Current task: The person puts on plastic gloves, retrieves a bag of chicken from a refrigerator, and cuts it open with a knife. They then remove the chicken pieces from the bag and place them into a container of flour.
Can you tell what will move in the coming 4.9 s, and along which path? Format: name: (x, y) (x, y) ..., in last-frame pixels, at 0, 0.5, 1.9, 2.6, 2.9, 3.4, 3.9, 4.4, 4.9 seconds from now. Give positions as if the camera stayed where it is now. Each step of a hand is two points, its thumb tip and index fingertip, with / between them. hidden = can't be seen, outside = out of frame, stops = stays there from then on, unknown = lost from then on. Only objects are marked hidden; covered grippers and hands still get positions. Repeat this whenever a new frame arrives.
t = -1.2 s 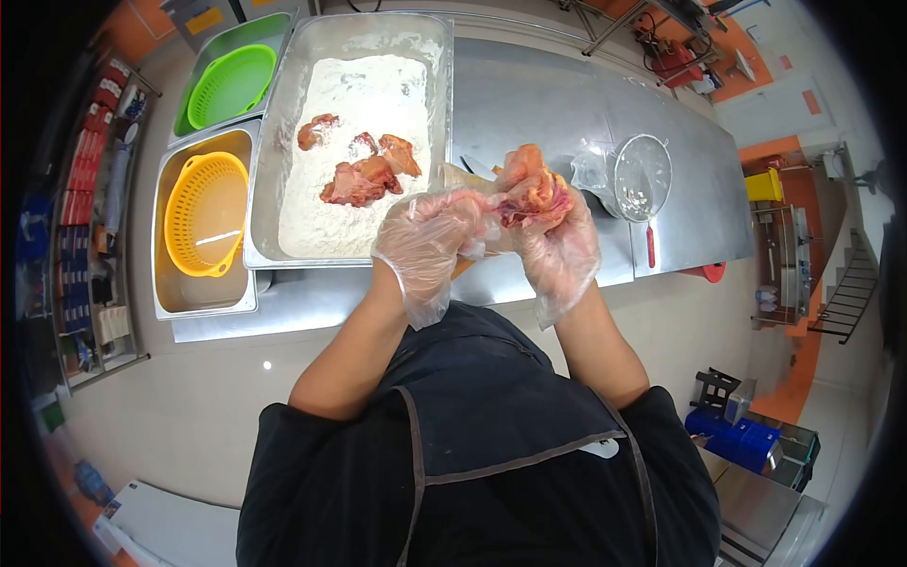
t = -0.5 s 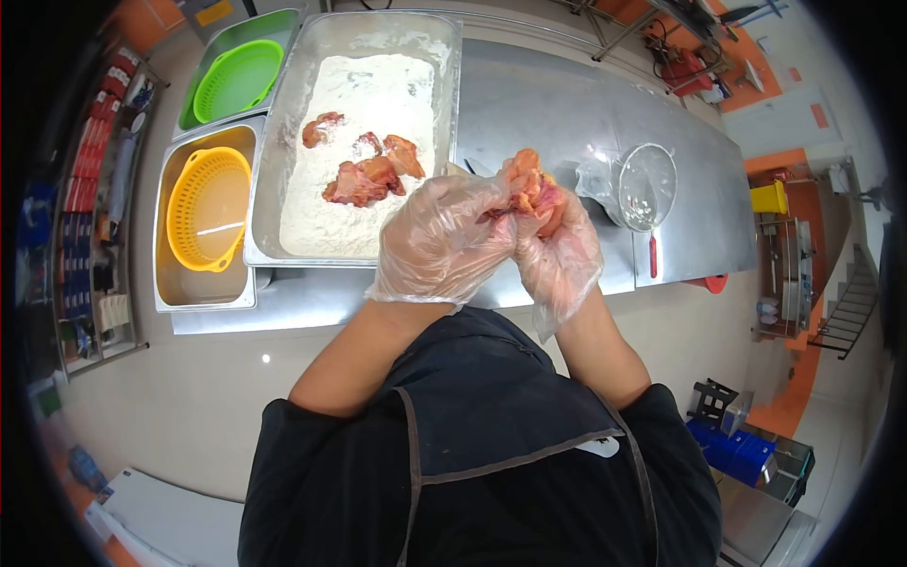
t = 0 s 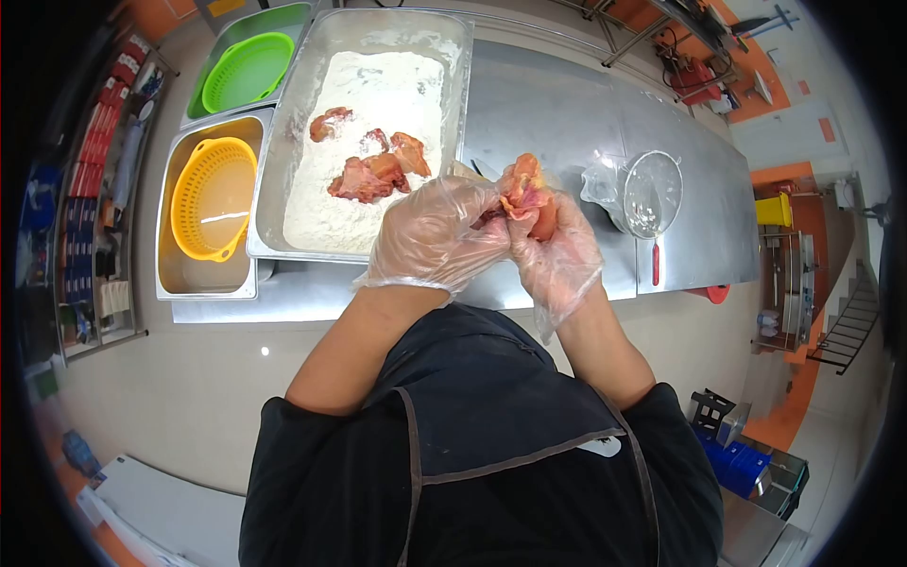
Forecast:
raw chicken piece: (526, 198) (520, 200) (410, 120) (330, 131) stops
clear plastic chicken bag: (466, 172) (466, 172) (466, 172) (466, 172) (466, 172) (507, 211) (480, 236) (490, 237) (513, 239)
left hand: (503, 219)/(505, 190) (505, 227)/(497, 201) (382, 220)/(419, 204) (473, 221)/(460, 209) (497, 195)/(453, 169) (479, 240)/(466, 219) (451, 260)/(446, 244) (463, 261)/(463, 253) (477, 259)/(476, 251)
right hand: (544, 181)/(520, 176) (531, 188)/(510, 182) (479, 102)/(461, 99) (703, 188)/(704, 181) (696, 208)/(682, 207) (508, 235)/(506, 232) (466, 241)/(472, 235) (469, 255)/(477, 232) (500, 254)/(480, 238)

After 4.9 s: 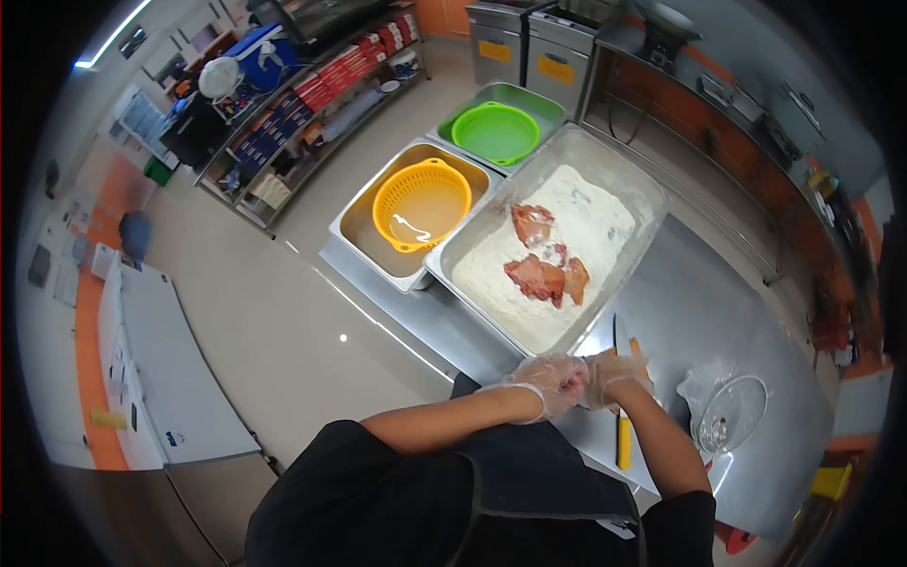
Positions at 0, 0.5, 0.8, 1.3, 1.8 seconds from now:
raw chicken piece: hidden hidden hidden (611, 383) (651, 346)
left hand: (576, 380)/(579, 374) (580, 397)/(584, 386) (577, 391)/(582, 378) (605, 399)/(618, 341) (593, 409)/(609, 335)
right hand: (592, 391)/(586, 372) (588, 399)/(592, 385) (600, 383)/(598, 370) (615, 386)/(618, 389) (674, 353)/(679, 340)

